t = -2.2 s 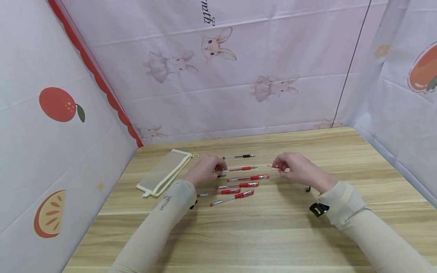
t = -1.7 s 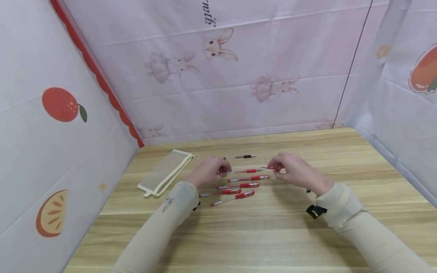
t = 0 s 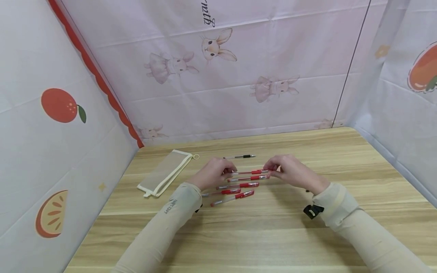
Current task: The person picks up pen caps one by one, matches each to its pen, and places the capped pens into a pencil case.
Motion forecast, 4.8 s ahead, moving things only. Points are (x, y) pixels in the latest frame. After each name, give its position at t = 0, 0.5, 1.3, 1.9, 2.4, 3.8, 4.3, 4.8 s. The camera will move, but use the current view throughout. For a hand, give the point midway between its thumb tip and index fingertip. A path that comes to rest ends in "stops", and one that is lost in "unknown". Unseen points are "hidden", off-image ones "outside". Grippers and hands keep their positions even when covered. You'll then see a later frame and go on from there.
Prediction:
left hand: (231, 174) (232, 173) (234, 173) (236, 169) (236, 169) (238, 171) (226, 169) (216, 169)
right hand: (263, 172) (263, 171) (264, 170) (265, 165) (269, 165) (281, 167) (283, 169) (287, 171)

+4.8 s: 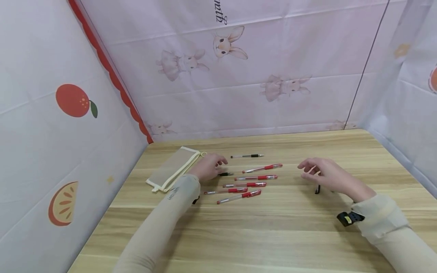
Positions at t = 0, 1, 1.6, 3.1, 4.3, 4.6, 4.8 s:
black pen cap: (318, 189) (318, 189) (318, 189) (315, 183) (301, 173) (296, 171) (293, 170)
left hand: (223, 167) (211, 172) (207, 174) (201, 176) (203, 173) stops
right hand: (296, 172) (305, 180) (309, 184) (309, 185) (298, 177) (293, 174) (290, 173)

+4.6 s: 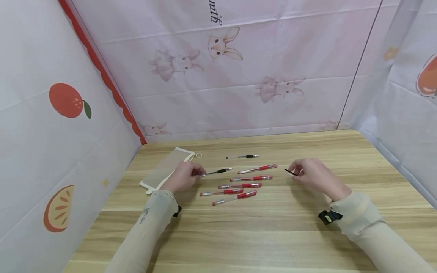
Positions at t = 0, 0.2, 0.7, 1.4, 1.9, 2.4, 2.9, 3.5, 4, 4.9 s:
black gel pen: (215, 172) (218, 172) (224, 174) (234, 174) (238, 175) stops
black pen cap: (291, 172) (288, 171) (280, 170) (267, 171) (260, 173) (260, 173) (259, 175) stops
left hand: (200, 175) (202, 176) (208, 176) (218, 176) (221, 177) (221, 177) (224, 177) stops
right hand: (288, 175) (285, 174) (278, 173) (266, 174) (261, 175) (260, 176) (256, 177) (256, 176) (254, 175) (252, 177)

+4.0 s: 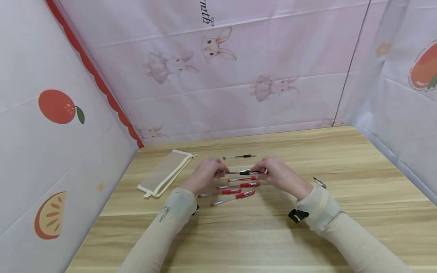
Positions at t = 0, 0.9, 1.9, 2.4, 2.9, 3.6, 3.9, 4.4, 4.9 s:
black gel pen: (239, 173) (238, 175) (230, 172) (218, 174) (215, 176) (215, 176) (218, 175) stops
black pen cap: (254, 172) (253, 174) (243, 170) (231, 172) (227, 175) stops
left hand: (224, 174) (223, 176) (216, 174) (206, 174) (202, 177) (202, 177) (205, 170) (216, 160) (225, 156)
right hand: (251, 175) (249, 176) (247, 174) (256, 175) (269, 173) (290, 172) (297, 173) (305, 175) (312, 180)

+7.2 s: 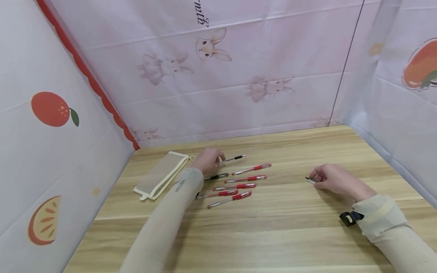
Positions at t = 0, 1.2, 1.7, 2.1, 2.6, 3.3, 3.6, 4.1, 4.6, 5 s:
black gel pen: (231, 159) (226, 168) (225, 172) (228, 175) (230, 176) (234, 175) (236, 175) (235, 174) (227, 165) (221, 164)
black pen cap: (311, 180) (291, 172) (269, 170) (257, 171) (250, 173) (249, 174) (250, 172) (249, 171) (239, 161) (233, 160)
left hand: (218, 162) (210, 171) (208, 175) (211, 177) (212, 178) (217, 179) (218, 179) (217, 178) (211, 170) (207, 167)
right hand: (309, 183) (287, 175) (266, 173) (254, 174) (248, 175) (247, 175) (248, 174) (245, 172) (247, 170) (250, 172)

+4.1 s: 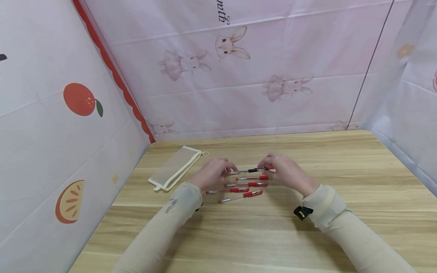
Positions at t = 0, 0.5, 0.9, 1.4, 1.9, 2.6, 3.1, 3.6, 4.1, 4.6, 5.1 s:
black gel pen: (247, 171) (239, 162) (233, 161) stops
black pen cap: (262, 169) (252, 159) (246, 158) (247, 159) (249, 159) (249, 159) (249, 159) (249, 159) (249, 159) (245, 159) (244, 162)
left hand: (229, 174) (223, 166) (219, 164) (220, 163) (221, 164) (212, 162) (193, 160) (176, 171) stops
right hand: (257, 171) (260, 169) (262, 170) (264, 171) (265, 171) (263, 172) (259, 170) (249, 165) (240, 161) (237, 162) (236, 166)

